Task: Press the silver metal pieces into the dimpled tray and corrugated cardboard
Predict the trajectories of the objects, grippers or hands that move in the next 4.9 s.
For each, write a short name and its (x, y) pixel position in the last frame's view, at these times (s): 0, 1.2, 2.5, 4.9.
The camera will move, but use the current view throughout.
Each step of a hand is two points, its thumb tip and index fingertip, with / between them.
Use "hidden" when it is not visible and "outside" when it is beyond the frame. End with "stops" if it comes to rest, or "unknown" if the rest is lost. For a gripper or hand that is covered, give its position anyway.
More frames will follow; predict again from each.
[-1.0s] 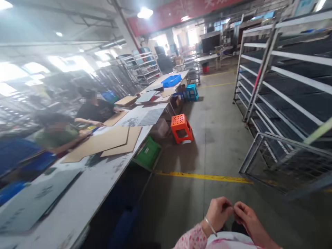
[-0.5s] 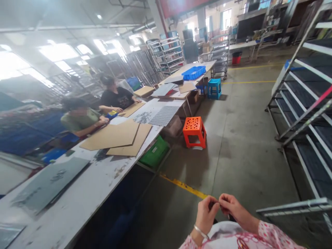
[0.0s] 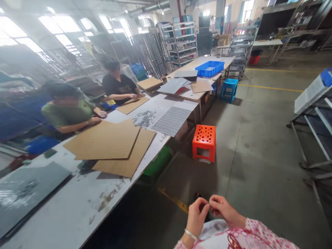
grey dimpled tray: (172, 121) (172, 121) (167, 124) (167, 114)
left hand: (209, 205)/(209, 209) (152, 143)/(156, 139) (157, 137)/(154, 138) (156, 117)/(157, 116)
right hand: (209, 201)/(211, 206) (169, 130)/(172, 133) (164, 115)/(166, 116) unknown

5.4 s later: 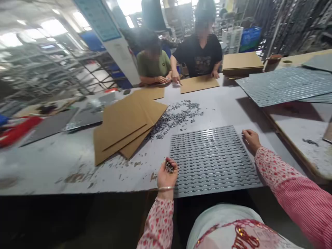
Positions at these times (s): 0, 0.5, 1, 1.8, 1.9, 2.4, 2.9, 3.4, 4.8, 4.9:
handful of silver metal pieces: (169, 167) (195, 168) (202, 163) (206, 154) (207, 154) (209, 151) (213, 154) (213, 152) stops
left hand: (168, 163)/(168, 160) (194, 162)/(196, 160) (202, 157)/(203, 155) (207, 147)/(208, 146) (207, 147)/(208, 147) (209, 142)/(208, 146) (212, 145)/(213, 145) (216, 144)/(216, 143) (211, 145)/(212, 143) (212, 145)/(212, 143)
right hand: (243, 131)/(242, 133) (212, 140)/(212, 139) (210, 138)/(211, 139) (214, 128)/(215, 129) (213, 128)/(215, 130) (214, 147)/(211, 143) (221, 141)/(219, 139) (225, 126)/(225, 128) (220, 129)/(221, 130) (220, 129)/(221, 130)

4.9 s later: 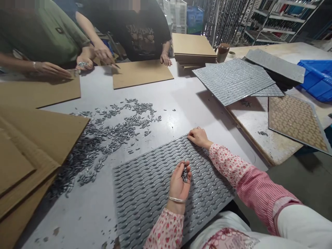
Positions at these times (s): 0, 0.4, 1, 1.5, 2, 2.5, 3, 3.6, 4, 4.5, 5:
right hand: (188, 137)/(189, 137) (186, 144)/(187, 145) (196, 132)/(196, 134) (193, 136)/(193, 136) (184, 169)/(184, 166) (195, 130)/(193, 131) (191, 132)/(191, 133) (194, 140)/(192, 138) (198, 128)/(198, 129) (196, 128)/(199, 130) (192, 164)/(189, 160)

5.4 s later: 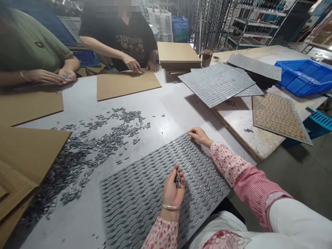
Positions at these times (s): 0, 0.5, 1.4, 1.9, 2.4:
grey dimpled tray: (161, 194) (161, 194) (169, 198) (167, 205) (174, 202)
handful of silver metal pieces: (178, 180) (158, 179) hidden hidden hidden
left hand: (176, 170)/(178, 166) (157, 172)/(159, 167) unknown
right hand: (187, 135)/(188, 137) (190, 133)/(191, 134) (194, 132)/(192, 134) (188, 128)/(189, 125) (186, 129)/(189, 133)

